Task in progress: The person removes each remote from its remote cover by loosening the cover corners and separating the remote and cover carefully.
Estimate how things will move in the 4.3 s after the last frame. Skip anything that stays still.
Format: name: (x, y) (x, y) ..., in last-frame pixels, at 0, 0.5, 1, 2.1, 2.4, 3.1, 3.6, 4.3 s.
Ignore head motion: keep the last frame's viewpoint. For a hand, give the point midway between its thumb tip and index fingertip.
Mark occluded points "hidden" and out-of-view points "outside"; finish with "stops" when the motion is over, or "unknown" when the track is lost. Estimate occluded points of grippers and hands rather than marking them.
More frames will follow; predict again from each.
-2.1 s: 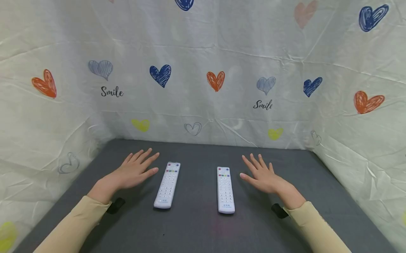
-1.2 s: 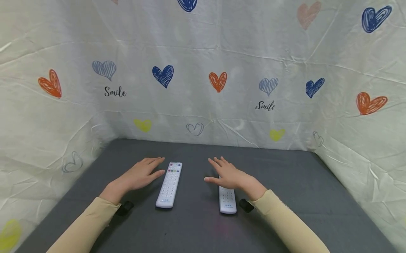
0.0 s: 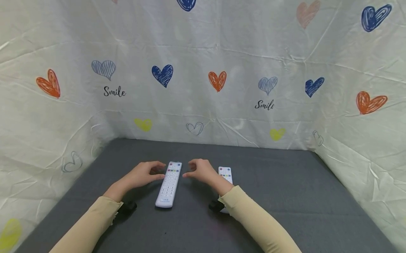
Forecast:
white remote control: (169, 184) (169, 184) (169, 184) (171, 177) (172, 171) (174, 164) (175, 161) (169, 174)
translucent silicone remote cover: (169, 185) (169, 185) (169, 184) (171, 178) (172, 172) (174, 164) (175, 162) (169, 174)
left hand: (155, 169) (156, 173) (156, 175) (157, 169) (158, 165) (158, 161) (159, 160) (156, 166)
right hand: (175, 168) (170, 175) (167, 177) (167, 172) (168, 167) (169, 162) (170, 162) (168, 168)

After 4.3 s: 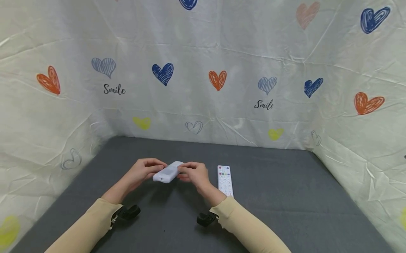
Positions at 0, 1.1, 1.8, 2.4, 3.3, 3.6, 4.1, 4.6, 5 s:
white remote control: (169, 172) (171, 186) (171, 187) (171, 186) (171, 186) (171, 186) (171, 180) (170, 175) (170, 175)
translucent silicone remote cover: (169, 172) (171, 187) (171, 187) (171, 187) (171, 187) (171, 186) (171, 181) (170, 176) (170, 175)
left hand: (155, 164) (158, 176) (159, 174) (162, 164) (164, 162) (164, 160) (163, 152) (162, 147) (161, 146)
right hand: (168, 166) (168, 178) (169, 179) (169, 179) (169, 179) (169, 178) (169, 173) (169, 165) (170, 157)

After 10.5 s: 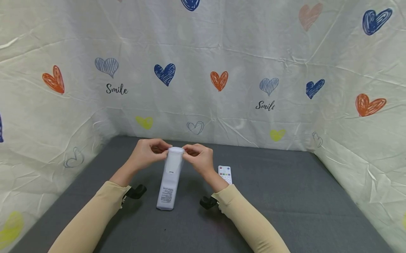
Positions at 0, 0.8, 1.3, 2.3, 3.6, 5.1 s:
white remote control: (171, 178) (172, 179) (173, 179) (175, 165) stops
translucent silicone remote cover: (171, 179) (172, 180) (173, 179) (175, 166) stops
left hand: (160, 149) (159, 149) (160, 148) (160, 139) (157, 142) (157, 142)
right hand: (173, 150) (173, 149) (174, 149) (175, 142) stops

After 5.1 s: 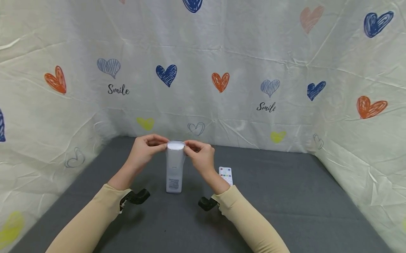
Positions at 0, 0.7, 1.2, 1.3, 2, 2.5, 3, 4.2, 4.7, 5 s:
translucent silicone remote cover: (175, 169) (175, 169) (175, 171) (175, 172) (174, 176) (175, 178) (175, 180) (175, 182) stops
left hand: (158, 142) (158, 142) (159, 145) (159, 146) (157, 153) (157, 156) (158, 162) (159, 169) (158, 171) (158, 173)
right hand: (173, 144) (173, 143) (173, 147) (173, 148) (172, 153) (173, 158) (173, 164) (173, 172) (173, 174) (173, 175)

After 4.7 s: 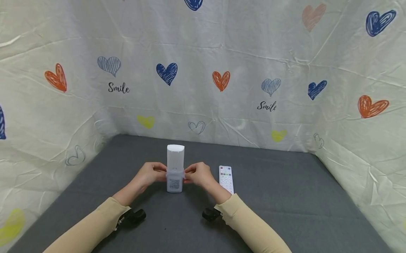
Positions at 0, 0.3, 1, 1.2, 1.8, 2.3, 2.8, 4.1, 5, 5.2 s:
left hand: (158, 170) (159, 172) (159, 175) (159, 176) (159, 179) (159, 179) (159, 179) (159, 178) stops
right hand: (173, 173) (173, 174) (173, 176) (173, 177) (173, 180) (172, 181) (172, 182) (173, 172) (169, 151) (168, 152)

